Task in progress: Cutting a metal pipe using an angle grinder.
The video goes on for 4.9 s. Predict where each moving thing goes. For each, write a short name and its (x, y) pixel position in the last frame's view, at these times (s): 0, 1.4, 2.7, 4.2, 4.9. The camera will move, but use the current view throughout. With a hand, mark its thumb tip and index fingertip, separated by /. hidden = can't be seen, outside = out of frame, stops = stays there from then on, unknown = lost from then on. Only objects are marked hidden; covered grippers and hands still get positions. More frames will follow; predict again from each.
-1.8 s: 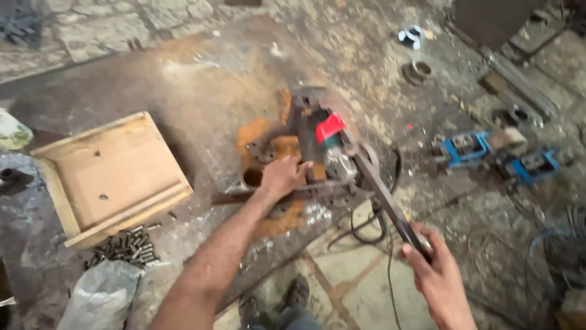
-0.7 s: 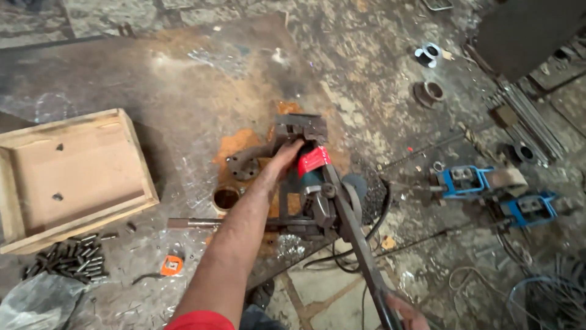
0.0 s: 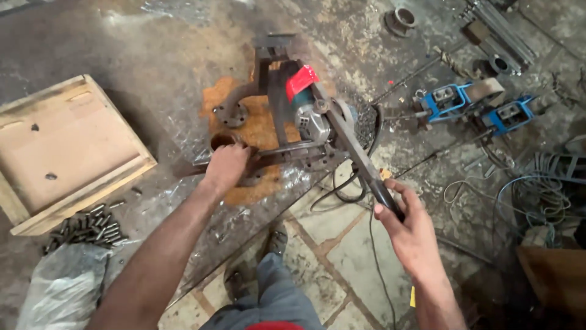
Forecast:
right hand: (375, 210)/(385, 188) (352, 216)/(365, 198) (355, 223)/(365, 219) (344, 208)/(361, 206) (344, 208)/(359, 207)

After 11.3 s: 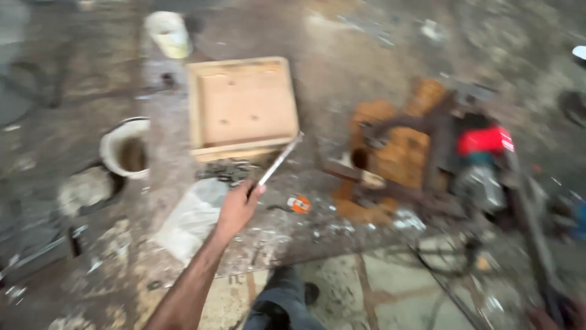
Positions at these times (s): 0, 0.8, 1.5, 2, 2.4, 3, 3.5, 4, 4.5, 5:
angle grinder with red tape and long lever handle: hidden (487, 174) (483, 170) (482, 168) (483, 167) (485, 173) (472, 187) (486, 179) stops
thin metal pipe: (273, 169) (333, 195) (311, 201) (338, 185) (341, 184) (332, 209) stops
left hand: (262, 187)/(257, 189) (322, 209)/(320, 204) (321, 205)/(317, 206) (337, 206)/(333, 203) (341, 208)/(332, 203) (269, 191)/(263, 186) (257, 180)/(256, 176) (363, 148)/(358, 150) (369, 154)/(362, 151) (366, 159)/(363, 155)

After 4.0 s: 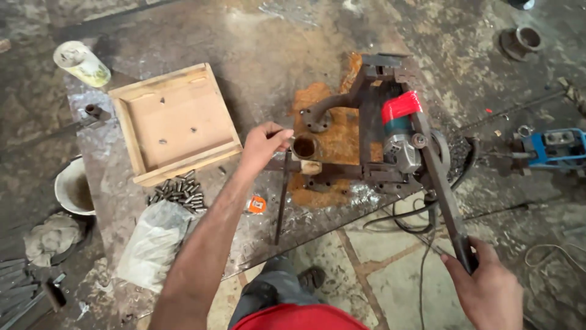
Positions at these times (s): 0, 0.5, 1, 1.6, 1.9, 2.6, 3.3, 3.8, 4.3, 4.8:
angle grinder with red tape and long lever handle: (407, 139) (408, 140) (404, 138) (399, 132) (397, 132) (403, 128) (406, 128) stops
thin metal pipe: (283, 197) (283, 197) (283, 197) (278, 185) (305, 186) (330, 200) (343, 178) (357, 188) (323, 185) (357, 188)
left hand: (289, 135)/(287, 138) (297, 140)/(292, 138) (295, 145)/(293, 141) (282, 210)/(273, 199) (285, 209)/(286, 200) (307, 216)/(306, 208) (372, 178)/(373, 171) (384, 178)/(384, 173) (358, 183)/(361, 177) (385, 179)/(385, 174)
right hand: (446, 257)/(472, 243) (450, 263)/(479, 247) (443, 255)/(470, 242) (435, 248)/(459, 234) (436, 245)/(462, 230) (443, 237)/(466, 222) (445, 239)/(465, 225) (451, 238)/(471, 222) stops

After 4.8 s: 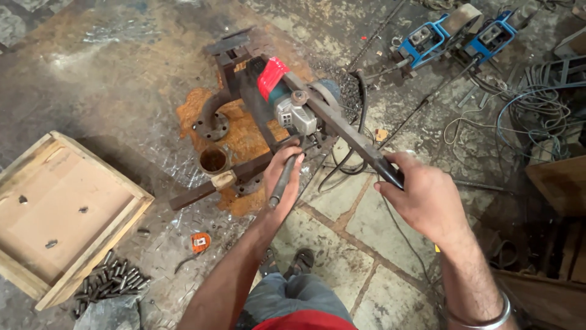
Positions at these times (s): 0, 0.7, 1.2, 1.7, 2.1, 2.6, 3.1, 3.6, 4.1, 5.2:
angle grinder with red tape and long lever handle: (292, 101) (292, 102) (290, 104) (289, 100) (289, 101) (287, 103) (268, 104) (266, 99) (268, 97) (271, 96)
thin metal pipe: (284, 179) (238, 184) (233, 198) (250, 159) (251, 160) (246, 164) (229, 163) (225, 157) (227, 157) (229, 154)
left hand: (302, 157)/(300, 152) (271, 185)/(271, 173) (235, 205)/(229, 195) (252, 165)/(249, 159) (257, 165)/(254, 156) (245, 168)/(240, 157) (232, 164)/(227, 161) (234, 158)/(220, 163) (235, 158)/(220, 162) (235, 156)/(220, 155)
right hand: (377, 185)/(387, 161) (379, 189)/(391, 163) (378, 188)/(390, 162) (375, 188)/(389, 162) (375, 188)/(388, 164) (370, 190)/(384, 166) (344, 194)/(356, 170) (342, 190)/(354, 165) (343, 189)/(354, 167) (348, 196)/(359, 172)

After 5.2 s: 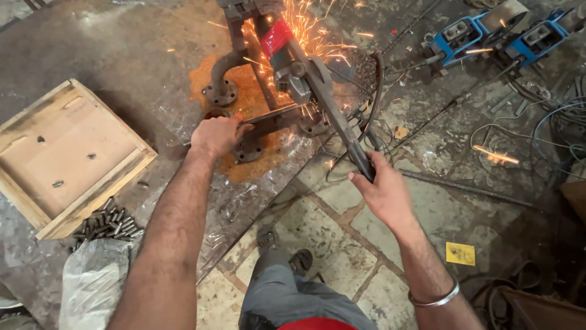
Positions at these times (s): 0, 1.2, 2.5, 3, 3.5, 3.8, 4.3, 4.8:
right hand: (352, 175)/(367, 154) (344, 172)/(358, 157) (347, 171)/(361, 156) (346, 170)/(358, 159) (345, 169)/(355, 160) (345, 170)/(355, 161) (346, 171)/(356, 160) (351, 171)/(363, 156)

